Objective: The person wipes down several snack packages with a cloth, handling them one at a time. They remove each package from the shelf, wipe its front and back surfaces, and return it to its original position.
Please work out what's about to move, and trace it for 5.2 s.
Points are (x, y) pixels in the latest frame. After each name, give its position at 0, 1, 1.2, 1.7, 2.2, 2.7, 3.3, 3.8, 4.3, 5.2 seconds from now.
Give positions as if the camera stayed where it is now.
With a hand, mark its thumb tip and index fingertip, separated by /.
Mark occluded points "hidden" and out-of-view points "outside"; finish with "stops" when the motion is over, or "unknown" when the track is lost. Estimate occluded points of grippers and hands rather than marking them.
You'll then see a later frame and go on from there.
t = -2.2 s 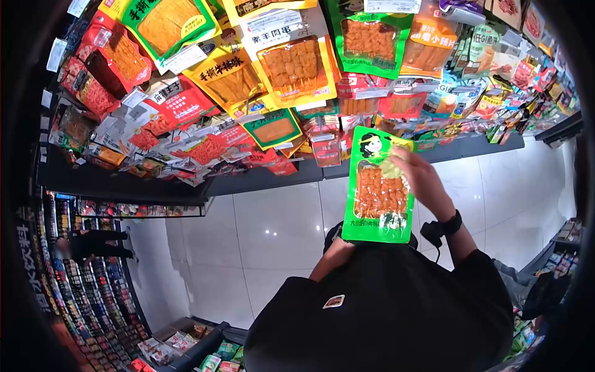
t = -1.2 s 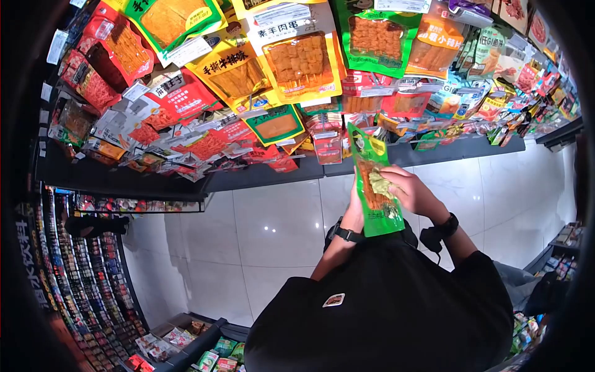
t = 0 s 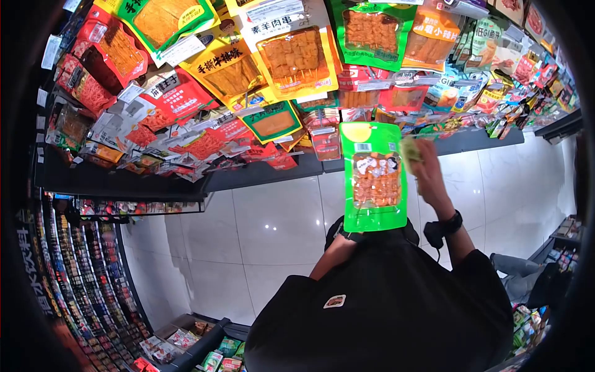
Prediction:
bright green snack package: (375, 177) (378, 172) (376, 171) (364, 162) (370, 170) (375, 177) (370, 171) (369, 167) (388, 161) (409, 85)
yellow-green cloth: (411, 153) (351, 213) (372, 166) (376, 199) (386, 188) (372, 192) (374, 177) (382, 159) (406, 170) (462, 102)
left hand: (368, 185)/(383, 173) (368, 179)/(376, 165) (365, 175)/(373, 161) (356, 181)/(369, 166) (353, 178)/(370, 163) (362, 195)/(379, 182) (367, 184)/(380, 169) (358, 175)/(376, 163) (386, 153)/(392, 141) (406, 96)/(394, 85)
right hand: (419, 163)/(416, 141) (374, 221)/(351, 215) (389, 181)/(369, 169) (394, 208)/(372, 203) (404, 200)/(386, 191) (394, 197)/(371, 186) (392, 190)/(373, 177) (392, 180)/(377, 161) (406, 157)/(397, 158) (456, 95)/(449, 92)

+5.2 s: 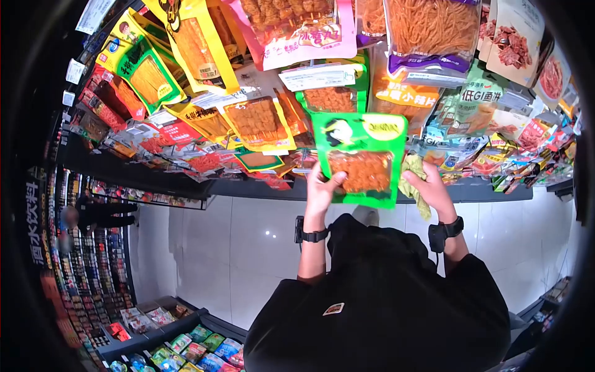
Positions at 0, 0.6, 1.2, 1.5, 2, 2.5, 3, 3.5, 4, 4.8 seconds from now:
bright green snack package: (359, 158) (331, 109) (329, 103) (329, 94) stops
yellow-green cloth: (414, 183) (412, 193) (411, 196) (414, 200) (421, 205) (434, 211) (456, 206) (432, 234) (397, 241) (386, 228)
orange and clear snack package: (404, 102) (404, 102) (404, 102) (404, 102) (404, 102) (405, 120) (426, 143) (396, 202) (363, 242) (373, 257)
left hand: (347, 171)/(340, 157) (317, 111)/(305, 101) (315, 101)/(302, 99) (319, 109)/(292, 103) (387, 121)/(371, 113) (392, 141)/(387, 142) (399, 164)/(394, 161) (363, 200)/(390, 197) (362, 233)/(384, 231) (366, 236)/(392, 243)
right hand: (407, 175)/(404, 169) (407, 184)/(405, 183) (405, 187)/(403, 188) (409, 191)/(408, 191) (417, 197)/(416, 197) (431, 200)/(428, 201) (458, 188)/(452, 180) (429, 218)/(427, 212) (399, 242)/(405, 228) (389, 249)/(381, 230)

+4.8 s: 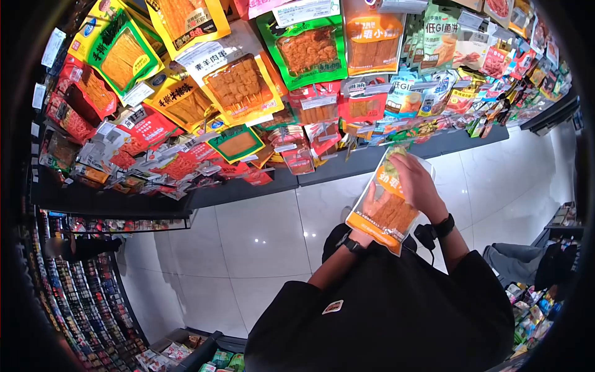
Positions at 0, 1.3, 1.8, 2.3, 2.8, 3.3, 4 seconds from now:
yellow-green cloth: (395, 161) (398, 156) (373, 201) (405, 152) (384, 204) (378, 211) (396, 198)
orange and clear snack package: (390, 199) (380, 186) (366, 176) (374, 184) (363, 162) (370, 163) (380, 166)
left hand: (375, 181)/(403, 178) (359, 176)/(392, 173) (344, 175)/(384, 164) (348, 176)/(379, 165) (344, 167)/(374, 152) (348, 171)/(381, 158) (383, 170)/(382, 156)
right hand: (405, 182)/(391, 163) (408, 172)/(398, 159) (394, 212)/(376, 204) (415, 165)/(404, 152) (399, 217)/(383, 210) (395, 223)/(378, 221) (398, 189)/(394, 177)

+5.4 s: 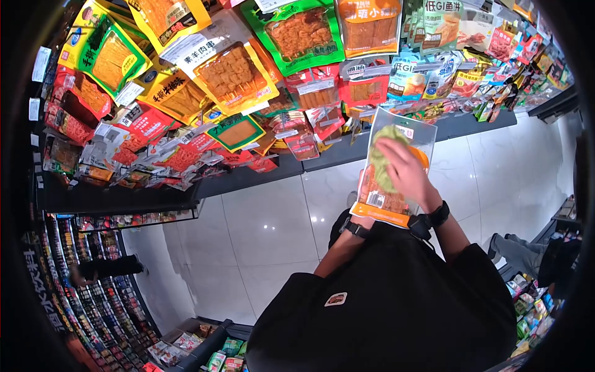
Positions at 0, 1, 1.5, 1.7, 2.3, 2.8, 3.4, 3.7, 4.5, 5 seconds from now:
yellow-green cloth: (385, 156) (379, 162) (379, 168) (389, 160) (410, 150) (395, 165) (366, 174) (391, 149) (399, 148) (386, 186)
orange and clear snack package: (395, 168) (387, 163) (385, 152) (379, 151) (386, 154) hidden hidden hidden hidden hidden
left hand: (369, 169)/(387, 155) (364, 166)/(384, 154) (356, 161)/(378, 148) (351, 161)/(373, 147) (357, 157)/(389, 146) unknown
right hand: (393, 166)/(383, 145) (386, 170)/(374, 155) (387, 183)/(371, 164) (398, 173)/(387, 152) (417, 151)/(410, 129) (405, 173)/(394, 150) (384, 184)/(368, 168) (397, 161)/(385, 139) (406, 147)/(401, 127) (399, 197)/(386, 176)

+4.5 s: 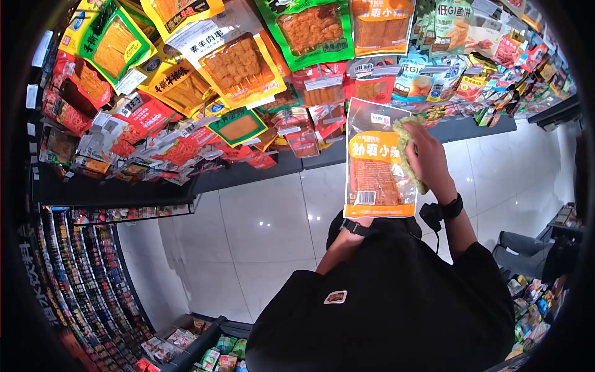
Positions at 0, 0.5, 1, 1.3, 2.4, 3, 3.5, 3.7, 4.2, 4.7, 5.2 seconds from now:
yellow-green cloth: (407, 149) (393, 186) (416, 198) (431, 189) (469, 111) (471, 122) (472, 127) (472, 128) (467, 117) (464, 121) (464, 108)
orange and clear snack package: hidden hidden (400, 162) (410, 152) (400, 31) (384, 24) (391, 23) (385, 24) (390, 24) (387, 27) (401, 40)
right hand: (414, 148)/(410, 128) (406, 198)/(394, 176) (403, 172)/(407, 170) (422, 167)/(420, 163) (463, 95)/(461, 95) (463, 108)/(460, 110) (465, 113)/(462, 115) (465, 113)/(462, 116) (459, 102)/(456, 104) (457, 107)/(453, 108) (458, 94)/(454, 96)

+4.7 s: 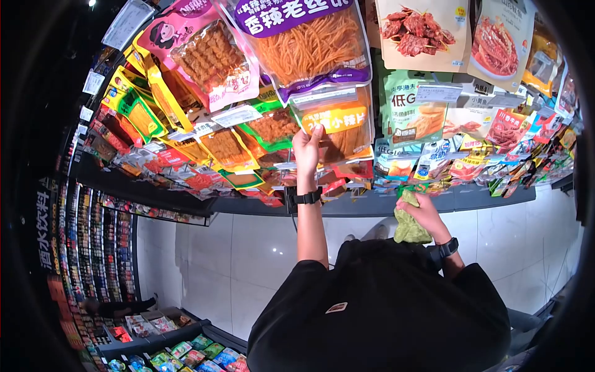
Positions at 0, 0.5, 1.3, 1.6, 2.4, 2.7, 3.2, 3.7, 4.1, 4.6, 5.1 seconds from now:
yellow-green cloth: (409, 219) (410, 207) (416, 207) (417, 207) (425, 218) (426, 240) (426, 272) (433, 270) (448, 269) (465, 261) (472, 213)
orange and clear snack package: (337, 125) (342, 142) (342, 120) stops
mint green fish cake pouch: (416, 108) (416, 108) (416, 108) (416, 108) (416, 108) (416, 108) (420, 124) (428, 216) (445, 217) (451, 213) (431, 210)
left hand: (321, 124)/(325, 125) (324, 139)/(329, 138) (317, 108)/(322, 109) (317, 106)/(321, 113) (332, 119)/(308, 114) (401, 137)/(386, 125) (410, 151)/(408, 138) (408, 231)/(414, 218) (430, 327)/(450, 308) (475, 305)/(485, 285) (422, 223)/(430, 211)
right hand: (404, 204)/(402, 204) (405, 193)/(403, 193) (412, 193)/(411, 193) (412, 194)/(410, 194) (421, 203)/(420, 204) (426, 223)/(424, 224) (431, 254)/(429, 255) (442, 239)/(441, 223) (456, 234)/(453, 219) (464, 227)/(459, 213) (478, 210)/(477, 192)

